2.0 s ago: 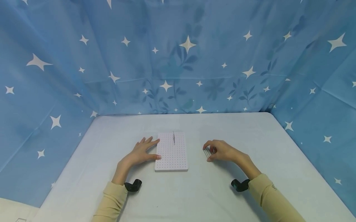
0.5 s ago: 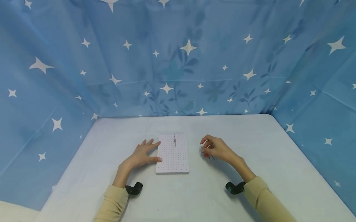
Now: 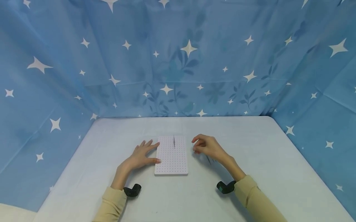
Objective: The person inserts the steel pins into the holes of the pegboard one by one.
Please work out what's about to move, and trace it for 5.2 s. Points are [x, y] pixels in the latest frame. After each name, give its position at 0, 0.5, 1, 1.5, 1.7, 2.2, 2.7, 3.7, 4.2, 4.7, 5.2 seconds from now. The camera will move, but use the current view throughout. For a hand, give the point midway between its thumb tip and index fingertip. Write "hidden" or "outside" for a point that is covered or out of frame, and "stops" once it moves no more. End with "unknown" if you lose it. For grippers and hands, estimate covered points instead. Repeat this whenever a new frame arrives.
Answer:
thin steel pin: [195, 144] [190, 143] [185, 142] [179, 142] [176, 142] [174, 145] stops
right hand: [196, 146] [188, 143] [183, 143] [179, 143] [178, 143] [177, 144] [176, 147] [199, 152] [206, 155] [208, 156] [209, 156]

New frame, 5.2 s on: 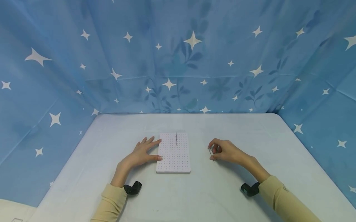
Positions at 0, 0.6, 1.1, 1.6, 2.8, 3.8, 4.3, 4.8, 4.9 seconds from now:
thin steel pin: [210, 152] [210, 146] [204, 142] [196, 138] [180, 136] stops
right hand: [213, 154] [212, 150] [204, 146] [198, 140] [183, 134] [182, 136] [185, 137] [194, 141] [196, 142]

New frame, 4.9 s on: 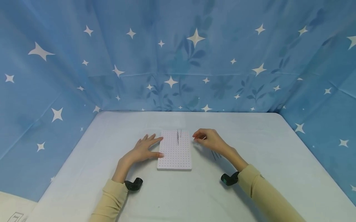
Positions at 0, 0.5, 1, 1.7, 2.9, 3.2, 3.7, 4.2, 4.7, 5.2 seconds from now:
thin steel pin: [214, 155] [214, 155] [214, 155] [214, 155] [213, 145] [208, 142] [200, 140] [192, 137] [187, 136] [182, 135]
right hand: [197, 140] [206, 143] [213, 149] [215, 154] [215, 149] [211, 146] [202, 142] [195, 138] [190, 136] [185, 135]

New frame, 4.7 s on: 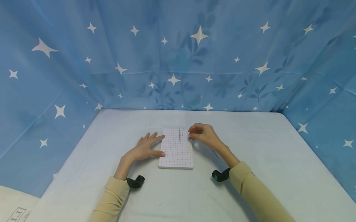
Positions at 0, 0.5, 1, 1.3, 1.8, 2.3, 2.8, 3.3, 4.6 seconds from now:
right hand: [192, 135] [187, 134] [185, 134] [186, 135] [189, 137] [194, 140] [201, 143] [210, 147] [217, 152]

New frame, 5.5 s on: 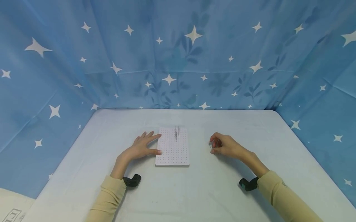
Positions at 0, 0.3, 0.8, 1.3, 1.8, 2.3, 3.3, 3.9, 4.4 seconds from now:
thin steel pin: [211, 146] [210, 143] [203, 138] [195, 134] [189, 134] [184, 133] [179, 134] stops
right hand: [214, 148] [211, 146] [205, 141] [197, 136] [191, 134] [187, 132] [183, 134] [184, 135] [191, 138]

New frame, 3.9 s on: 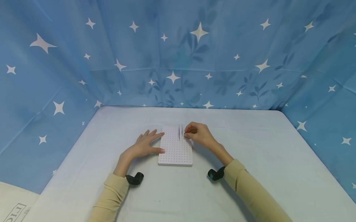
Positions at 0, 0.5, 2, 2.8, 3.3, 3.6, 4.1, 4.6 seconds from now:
thin steel pin: hidden hidden [221, 146] [221, 146] [221, 145] [221, 143] [222, 139] [214, 135]
right hand: [188, 134] [195, 137] [221, 147] [221, 149] [224, 148] [224, 146] [222, 142] [214, 140]

